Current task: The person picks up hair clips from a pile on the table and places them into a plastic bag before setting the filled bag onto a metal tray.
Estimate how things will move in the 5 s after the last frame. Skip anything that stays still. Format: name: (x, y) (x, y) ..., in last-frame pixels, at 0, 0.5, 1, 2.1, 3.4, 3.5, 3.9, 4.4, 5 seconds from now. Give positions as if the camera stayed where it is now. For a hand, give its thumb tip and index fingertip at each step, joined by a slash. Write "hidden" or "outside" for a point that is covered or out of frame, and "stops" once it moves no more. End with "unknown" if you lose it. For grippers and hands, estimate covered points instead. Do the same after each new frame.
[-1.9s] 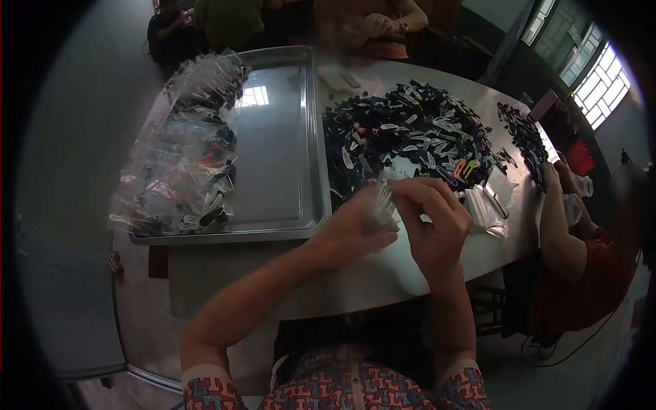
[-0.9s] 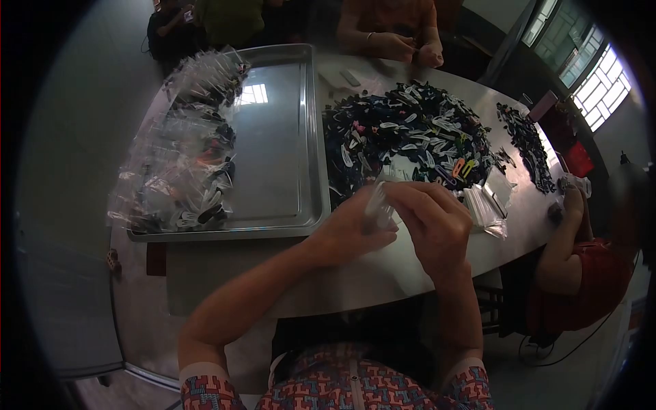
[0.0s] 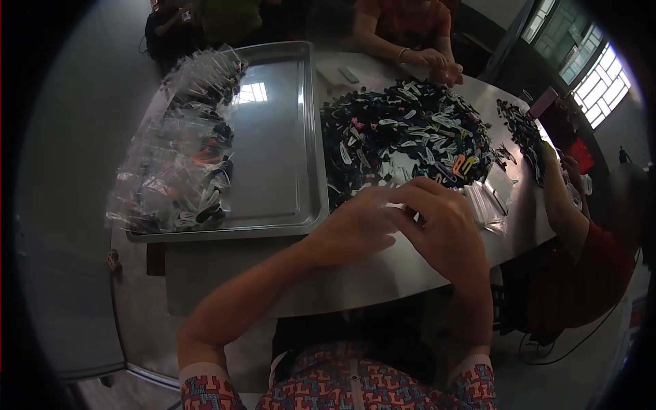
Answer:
small clear plastic bag: (377, 212) (381, 198) (379, 199) (371, 180) (195, 133) (187, 135) hidden hidden hidden
small clear plastic bag: hidden hidden hidden hidden hidden hidden hidden (490, 186) (479, 177)
left hand: (391, 242)/(394, 191) (390, 234)/(384, 189) (390, 234)/(392, 220) (388, 205)/(381, 168) (233, 135)/(231, 132) (231, 146)/(228, 141) (293, 157)/(297, 131) (389, 257)/(401, 243) (407, 242)/(399, 202)
right hand: (395, 209)/(395, 200) (415, 175)/(417, 173) (441, 194)/(434, 181) (394, 170)/(392, 168) (381, 156)/(375, 154) (383, 156)/(378, 153) (428, 140)/(423, 135) (498, 184)/(504, 182) (482, 172)/(486, 158)

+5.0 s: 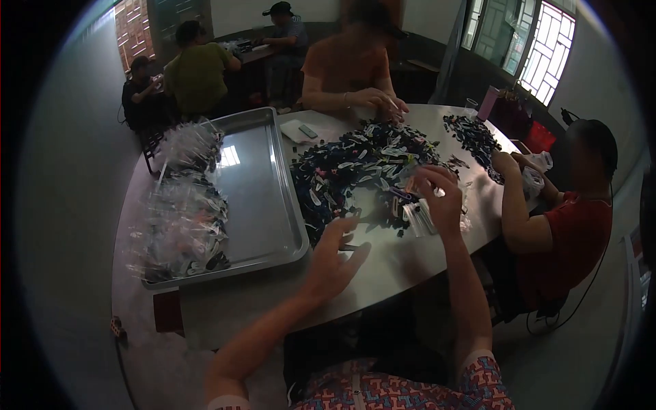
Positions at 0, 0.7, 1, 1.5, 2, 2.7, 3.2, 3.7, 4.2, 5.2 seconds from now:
small clear plastic bag: (418, 187) (347, 216) (341, 203) (332, 197) (326, 209) (333, 215) (335, 214) (340, 217) (335, 219) (307, 200)
left hand: (368, 248)/(356, 221) (346, 213)/(345, 212) (340, 208)/(343, 207) (326, 209)/(328, 208) (327, 214)/(325, 209) (326, 215)/(324, 205) (339, 231)/(325, 183) (334, 232)/(326, 183) (334, 237)/(328, 189) (314, 216)/(300, 176)
right hand: (420, 182)/(420, 171) (350, 220)/(349, 200) (363, 213)/(370, 162) (360, 179)/(361, 169) (346, 202)/(344, 194) (341, 221)/(340, 210) (345, 225)/(346, 217) (341, 227)/(337, 220) (339, 236)/(336, 228) (339, 228)/(332, 223)

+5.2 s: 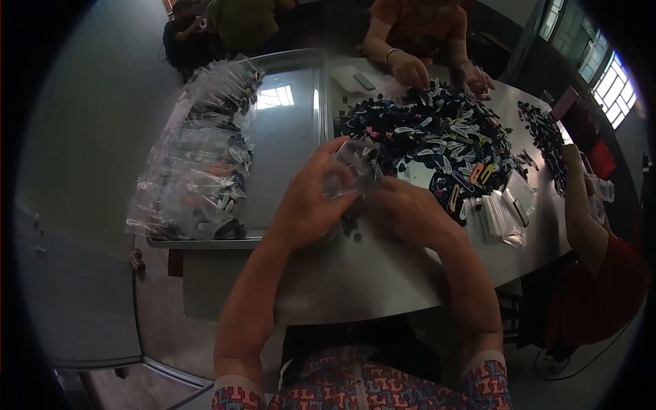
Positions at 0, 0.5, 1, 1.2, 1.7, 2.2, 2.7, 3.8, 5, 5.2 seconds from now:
small clear plastic bag: (346, 172) (349, 173) (350, 174) (350, 173) (354, 176) (361, 191) (364, 181) (357, 173) (372, 187) (372, 188)
dark snap hair clip: hidden hidden hidden (388, 201) (383, 197) (376, 182) (381, 172) hidden hidden hidden
left hand: (352, 195)/(343, 138) (353, 195)/(345, 145) (355, 196)/(346, 145) (356, 192)/(349, 144) (360, 196)/(353, 149) (359, 207)/(360, 153) (363, 201)/(356, 149) (358, 196)/(351, 150) (358, 206)/(358, 154) (361, 208)/(360, 154)
right hand: (382, 213)/(375, 205) (385, 202)/(377, 194) (392, 204)/(386, 196) (399, 201)/(394, 193) (394, 198)/(390, 186) (383, 189)/(385, 178) (396, 182)/(397, 170) (391, 196)/(397, 188) (395, 200)/(398, 191) (388, 195)/(393, 188)

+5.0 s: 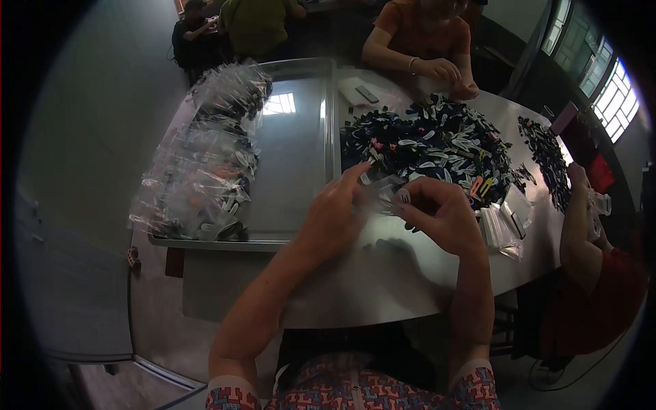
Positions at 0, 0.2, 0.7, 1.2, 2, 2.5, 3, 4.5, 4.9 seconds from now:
small clear plastic bag: (376, 196) (376, 197) (372, 190) (374, 194) (377, 192) (375, 190) (374, 186) stops
black and white hair clips: (401, 197) (399, 193) (430, 179) (406, 184) (420, 181) (397, 196) hidden hidden hidden
left hand: (362, 214)/(364, 164) (365, 216)/(366, 164) (363, 211)/(363, 165) (365, 214)/(365, 163) (377, 222)/(372, 167) (385, 223)/(384, 200) (380, 218)/(373, 171) (375, 211)/(369, 163) (376, 213)/(371, 166)
right hand: (398, 210)/(401, 201) (392, 204)/(397, 198) (418, 184)/(421, 183) (397, 191)/(401, 184) (414, 179)/(421, 178) (391, 197)/(397, 190) (414, 194)/(408, 177) (406, 210)/(409, 201) (399, 215)/(403, 207)

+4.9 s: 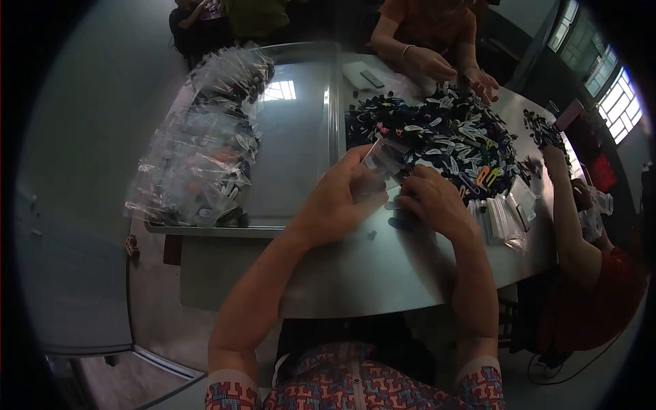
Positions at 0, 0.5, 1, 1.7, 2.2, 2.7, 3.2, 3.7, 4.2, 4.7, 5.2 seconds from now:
small clear plastic bag: (377, 169) (379, 170) (385, 176) (395, 186) (398, 193) (400, 191) (387, 170) (355, 144) (362, 164) (218, 161) (227, 154)
dark blue snap hair clip: (402, 223) (402, 223) (401, 227) (434, 193) (408, 186) hidden hidden hidden hidden hidden hidden
left hand: (384, 199)/(379, 150) (382, 203)/(380, 151) (386, 207)/(385, 155) (389, 213)/(389, 157) (389, 216)/(391, 160) (393, 220)/(394, 165) (396, 212)/(397, 179) (352, 153)/(353, 142) (345, 164)/(341, 151) (227, 173)/(212, 150) (242, 171)/(245, 157)
right hand: (405, 202)/(409, 194) (411, 206)/(414, 197) (409, 232)/(416, 225) (440, 203)/(440, 194) (424, 192)/(424, 179) (421, 203)/(410, 184) (399, 186)/(405, 177) (380, 173)/(385, 135) (372, 179)/(371, 166) (377, 165)/(369, 163) (375, 168)/(368, 166)

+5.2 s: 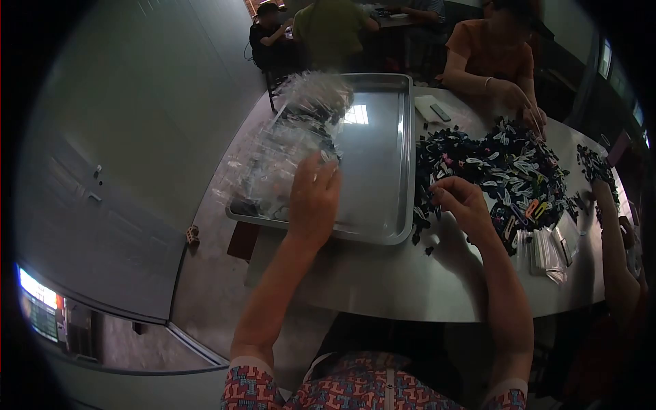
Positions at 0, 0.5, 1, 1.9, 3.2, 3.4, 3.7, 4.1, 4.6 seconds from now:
small clear plastic bag: hidden hidden hidden (563, 233) (412, 187) (415, 191) (419, 199) (428, 201) (438, 205)
left hand: (327, 180)/(331, 169) (312, 205)/(311, 185) (318, 189)/(325, 170) (434, 207)/(439, 196) (416, 172)/(432, 177) (421, 177)/(434, 180) (428, 190)/(437, 193) (429, 197)/(433, 196) (440, 202)/(443, 182)
right hand: (437, 191)/(431, 189) (434, 196)/(429, 194) (434, 195)/(429, 193) (565, 235)/(568, 233) (454, 189)/(453, 165) (459, 186)/(457, 166) (453, 190)/(451, 174) (440, 193)/(440, 174) (450, 192)/(453, 187)

